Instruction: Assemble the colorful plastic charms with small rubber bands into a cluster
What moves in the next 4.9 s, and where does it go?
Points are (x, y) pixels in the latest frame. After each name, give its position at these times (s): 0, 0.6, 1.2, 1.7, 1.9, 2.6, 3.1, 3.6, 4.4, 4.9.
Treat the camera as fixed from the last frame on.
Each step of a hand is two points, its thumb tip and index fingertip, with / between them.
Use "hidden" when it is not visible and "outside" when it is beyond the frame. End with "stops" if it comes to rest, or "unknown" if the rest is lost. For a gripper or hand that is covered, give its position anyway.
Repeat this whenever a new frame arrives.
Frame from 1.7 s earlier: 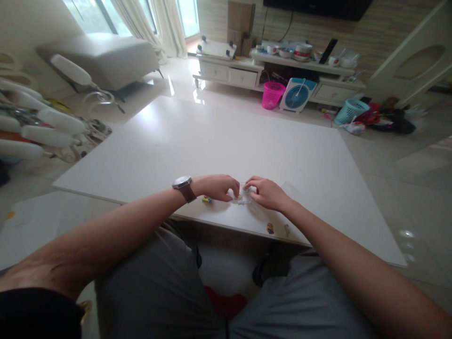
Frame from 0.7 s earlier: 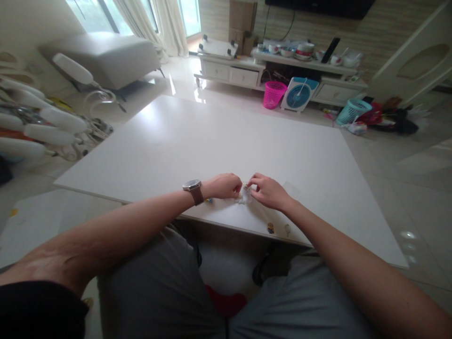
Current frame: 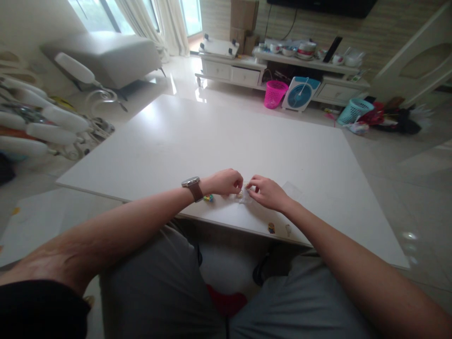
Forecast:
small blue plastic charm: hidden hidden hidden hidden hidden (225, 186) (241, 181) hidden hidden (241, 188)
left hand: (238, 190)/(239, 192) (237, 181)/(240, 183) (235, 182)/(238, 184) (228, 185)/(231, 186) (226, 186)/(228, 187) (226, 185)/(230, 186) (237, 184)/(242, 185) (241, 186)/(243, 185) (238, 183)/(239, 184) (237, 182)/(240, 183)
right hand: (249, 191)/(246, 192) (251, 183)/(252, 187) (250, 192)/(245, 193) (251, 189)/(247, 190) (251, 189)/(247, 191) (250, 189)/(247, 191) (250, 189)/(246, 191) (249, 190)/(246, 191) (242, 194)/(238, 187) (245, 192)/(243, 187)

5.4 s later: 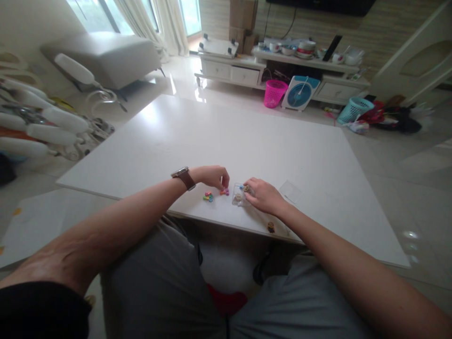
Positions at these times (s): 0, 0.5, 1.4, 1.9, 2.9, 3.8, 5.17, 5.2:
small purple plastic charm: (227, 192) (228, 182) (239, 188) (239, 188) stops
small pink plastic charm: hidden (227, 192) (227, 192) (227, 192) (227, 192) (226, 191) (237, 189) (237, 189)
left hand: (222, 190)/(226, 190) (224, 185)/(228, 185) (237, 190)/(239, 190) (237, 191)/(241, 193) (230, 181)/(233, 182) (225, 194)/(226, 193) (237, 188)/(236, 189) (237, 188)/(236, 189)

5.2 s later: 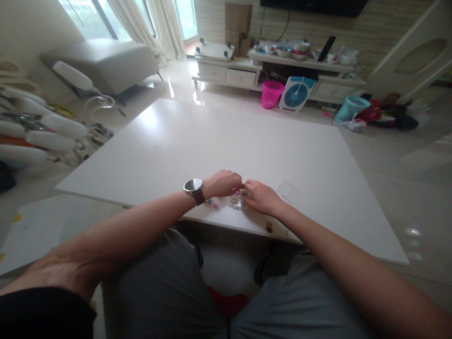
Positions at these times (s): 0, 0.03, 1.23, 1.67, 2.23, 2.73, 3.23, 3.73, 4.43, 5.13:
small pink plastic charm: (215, 205) (215, 205) (215, 205) (215, 205) (216, 203) (224, 199) (235, 189) stops
left hand: (236, 189)/(234, 191) (236, 189)/(235, 191) (222, 196)/(223, 198) (215, 206)/(220, 203) (215, 202)/(220, 202) (219, 198)/(224, 200) (233, 189)/(235, 191) (233, 192)/(237, 194) stops

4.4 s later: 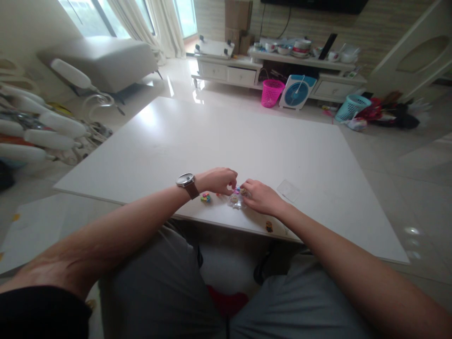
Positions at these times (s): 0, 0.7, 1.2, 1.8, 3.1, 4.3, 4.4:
small orange plastic charm: (222, 194) (222, 194) (222, 194) (222, 193) (233, 189) (235, 191) hidden
small orange plastic charm: (218, 195) (218, 195) (218, 195) (218, 195) (218, 195) (231, 184) (234, 187)
left hand: (232, 192)/(233, 191) (233, 192)/(234, 191) (232, 187)/(234, 189) (220, 196)/(222, 194) (233, 190)/(234, 192) (229, 186)/(231, 186) (233, 187)/(235, 188)

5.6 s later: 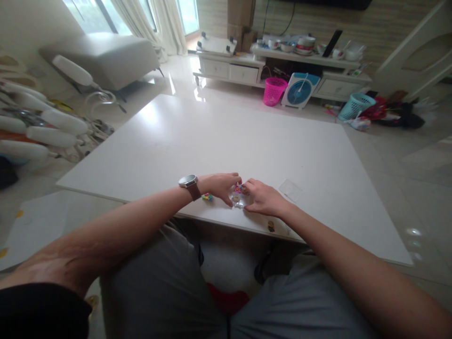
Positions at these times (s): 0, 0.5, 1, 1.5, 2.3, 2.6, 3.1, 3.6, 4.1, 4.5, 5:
small clear plastic compartment box: (239, 196) (236, 186) (236, 186) (236, 186) (237, 186) (236, 186) (237, 187) (241, 191) (236, 187) stops
small red-pink plastic charm: (208, 194) (208, 194) (208, 194) (209, 193) (220, 183) (221, 183) (227, 179) (239, 185) (238, 188) hidden hidden
left hand: (233, 207)/(239, 189) (229, 195)/(235, 179) (211, 188)/(214, 188) (208, 196)/(211, 195) (217, 190)/(221, 189) (218, 190)/(221, 190) (224, 185)/(227, 186) (239, 187)/(242, 189) (231, 178)/(236, 179) (226, 180)/(234, 176) (227, 179)/(233, 177)
right hand: (245, 207)/(243, 193) (245, 198)/(241, 185) (246, 197)/(240, 187) (246, 199)/(240, 190) (245, 200)/(241, 194) (244, 200)/(240, 194) (246, 199)/(241, 193) (248, 193)/(244, 185) (248, 200)/(241, 191) stops

